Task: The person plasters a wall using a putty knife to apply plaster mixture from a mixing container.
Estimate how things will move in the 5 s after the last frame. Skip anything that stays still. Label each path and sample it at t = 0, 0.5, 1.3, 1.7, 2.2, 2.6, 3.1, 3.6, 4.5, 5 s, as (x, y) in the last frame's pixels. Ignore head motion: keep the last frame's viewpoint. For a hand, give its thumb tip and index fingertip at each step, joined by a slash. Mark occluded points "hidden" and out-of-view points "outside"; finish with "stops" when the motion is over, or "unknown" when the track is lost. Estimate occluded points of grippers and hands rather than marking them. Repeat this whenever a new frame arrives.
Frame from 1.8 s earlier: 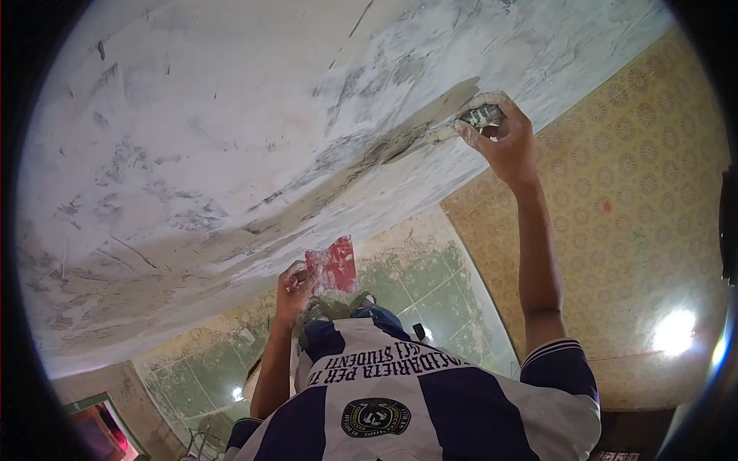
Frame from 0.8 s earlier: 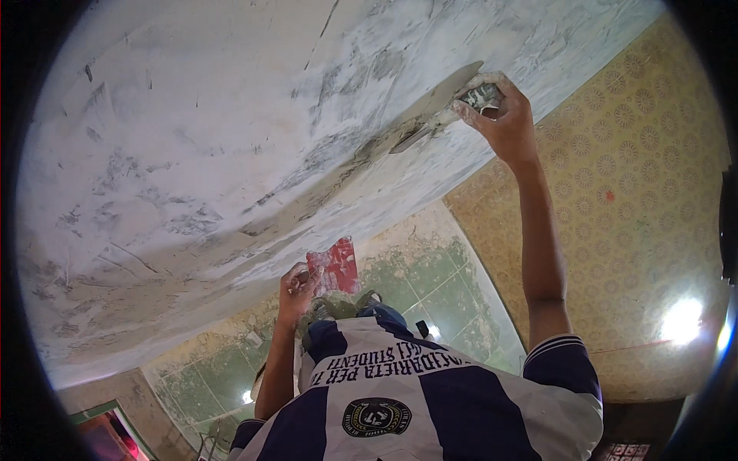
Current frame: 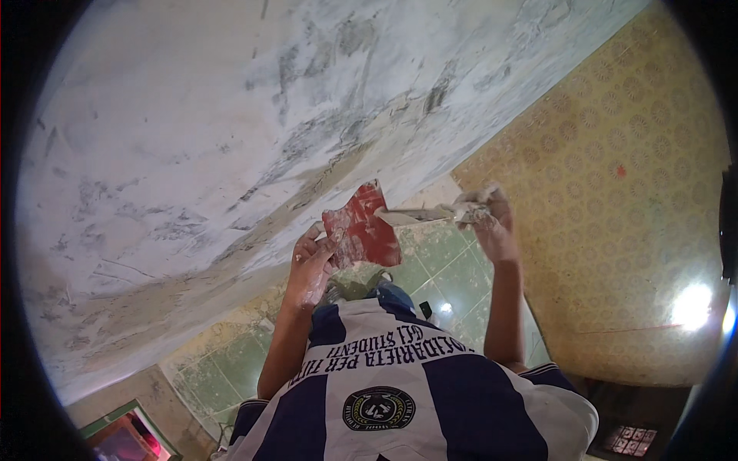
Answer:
metal putty knife: (436, 214) (418, 231) (424, 242) (412, 235) (458, 172) (473, 123) (452, 103) (461, 86) (451, 98) (475, 75)
red plastic scraper: (362, 228) (350, 227) (357, 212) (354, 213) (343, 233) (342, 235) (341, 234) (339, 238) stops
left hand: (335, 240)/(335, 222) (328, 233)/(327, 213) (341, 235)/(324, 220) (336, 240)/(326, 233) (323, 253)/(318, 249) (325, 254)/(321, 247) (325, 255)/(321, 251) (323, 258)/(319, 252) stops
right hand: (482, 210)/(481, 203) (444, 217)/(435, 219) (454, 252)/(448, 259) (441, 243)/(430, 251) (479, 198)/(491, 173) (506, 137)/(511, 115) (475, 107)/(490, 83) (487, 87)/(497, 58) (477, 97)/(489, 76) (503, 75)/(512, 59)

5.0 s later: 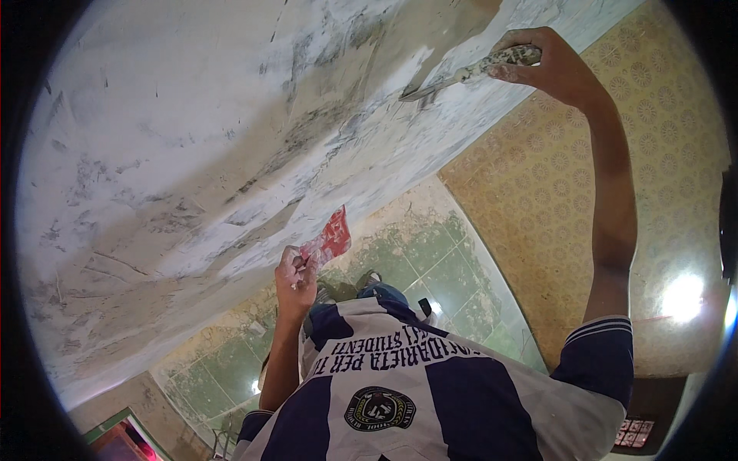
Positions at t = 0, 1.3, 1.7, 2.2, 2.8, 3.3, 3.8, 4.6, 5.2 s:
metal putty knife: (468, 74) (372, 229) (344, 283) (393, 318) (358, 391) outside outside outside outside
red plastic scraper: (329, 239) (311, 265) (324, 303) (380, 377) outside outside outside outside outside
left hand: (313, 261)/(309, 250) (297, 280)/(294, 273) (312, 321)/(305, 314) (380, 393)/(372, 387) outside outside outside outside outside
right hand: (495, 74)/(504, 60) (397, 240)/(384, 224) (353, 257)/(362, 265) (398, 297)/(406, 295) (372, 380)/(375, 380) outside outside outside outside

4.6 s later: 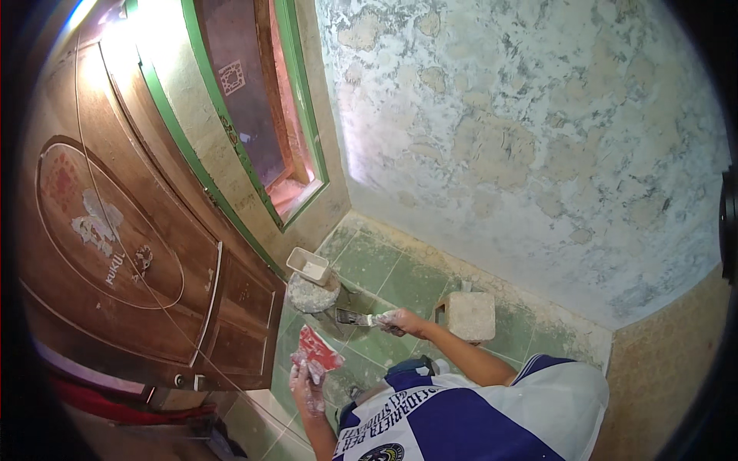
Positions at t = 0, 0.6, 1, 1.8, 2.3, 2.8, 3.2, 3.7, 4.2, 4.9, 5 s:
metal putty knife: (368, 319) (354, 313) (350, 276) (341, 286) (325, 280) (307, 277) (309, 299) (337, 322) (349, 316) (377, 232) (383, 223)
red plastic scraper: (316, 352) (282, 321) (252, 288) (250, 284) (238, 282) (246, 292) (250, 289) (285, 300) (300, 299) (332, 244) (339, 234)
left hand: (302, 364)/(304, 357) (266, 327)/(270, 322) (238, 295)/(242, 292) (236, 288)/(240, 284) (225, 286)/(229, 282) (231, 296)/(235, 291) (235, 295)/(237, 288) (273, 310)/(267, 301) (282, 309)/(286, 300) (317, 244)/(318, 239) (325, 232)/(326, 228)
right hand: (380, 319)/(380, 328) (365, 316)/(363, 321) (358, 279)/(355, 283) (345, 292)/(345, 294) (331, 283)/(332, 287) (314, 281)/(316, 288) (320, 300)/(326, 307) (349, 333)/(353, 341) (364, 323)/(368, 335) (387, 243)/(386, 246) (392, 235)/(391, 238)

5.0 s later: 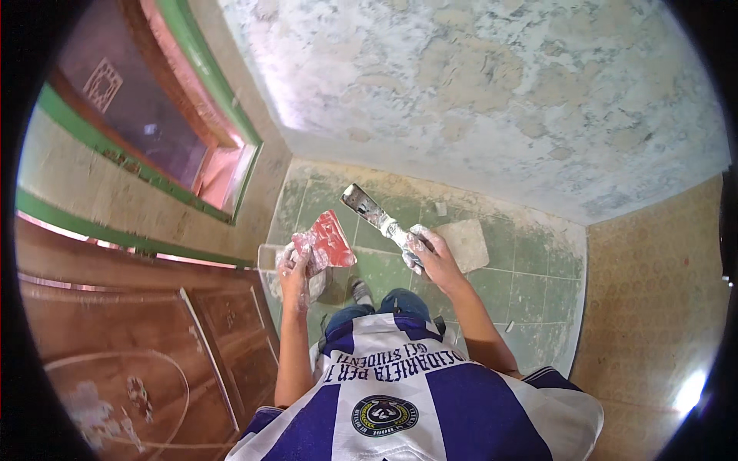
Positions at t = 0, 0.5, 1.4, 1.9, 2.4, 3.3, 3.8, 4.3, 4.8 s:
metal putty knife: (387, 226) (413, 158) outside outside outside outside outside stops
red plastic scraper: (324, 242) (350, 183) (325, 90) (340, 72) (358, 74) stops
left hand: (307, 250)/(303, 240) (331, 181)/(332, 177) (312, 91)/(313, 90) (331, 68)/(333, 67) (350, 69)/(355, 68) stops
right hand: (408, 243)/(404, 242) (419, 183)/(430, 170) outside outside outside outside outside outside outside

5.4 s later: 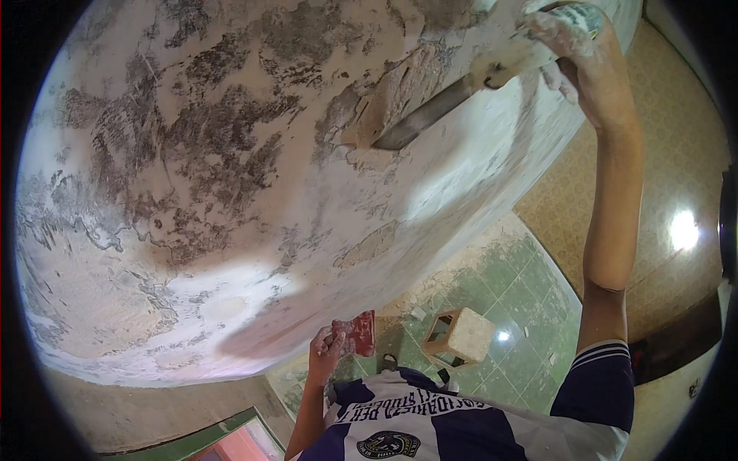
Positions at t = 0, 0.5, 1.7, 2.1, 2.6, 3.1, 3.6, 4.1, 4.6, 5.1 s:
metal putty knife: (484, 75) (463, 79) (463, 87) (452, 91) (474, 79) (497, 56) (502, 52) (503, 47) (486, 61) (496, 54)
right hand: (533, 16)/(533, 31) (500, 29)/(500, 36) (511, 21)/(507, 22) (492, 36)/(493, 47) (521, 24)/(515, 30) (533, 12)/(537, 20) (540, 10)/(534, 16) (543, 7)/(538, 11) (525, 19)/(517, 23) (541, 13)/(533, 14)

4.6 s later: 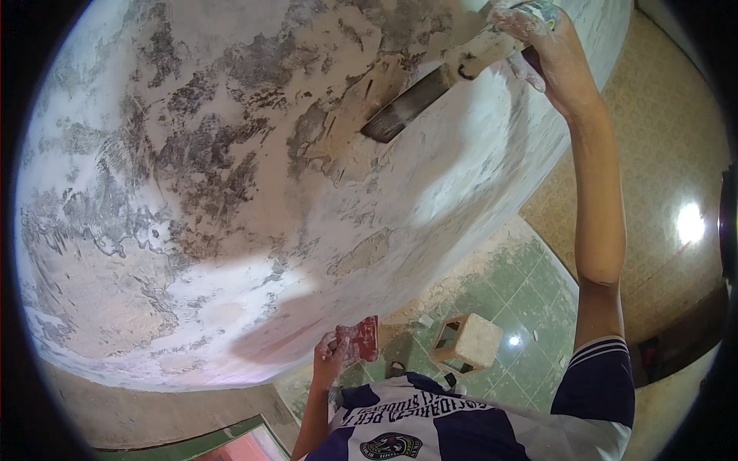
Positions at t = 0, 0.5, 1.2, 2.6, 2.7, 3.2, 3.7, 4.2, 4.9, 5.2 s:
metal putty knife: (461, 66) (471, 57) (492, 39) (484, 33) (483, 30) (482, 27) (475, 27) (424, 72) (442, 94) (522, 155)
red plastic scraper: (359, 341) (360, 339) (359, 341) (354, 337) (353, 337) (352, 336) (351, 338) (350, 340) (345, 343) (337, 346)
left hand: (346, 341)/(344, 335) (348, 341)/(346, 334) (347, 341)/(346, 336) (342, 338)/(340, 331) (342, 339)/(340, 332) (341, 337)/(339, 332) (340, 339)/(337, 333) (338, 341)/(336, 335) (332, 344)/(330, 338) (326, 350)/(322, 343)
right hand: (496, 18)/(490, 23) (512, 9)/(506, 12) (526, 3)/(517, 13) outside/(512, 8) outside/(516, 10) outside/(527, 13) outside/(516, 11) (486, 15)/(467, 26) (497, 48)/(479, 58) (572, 155)/(551, 142)

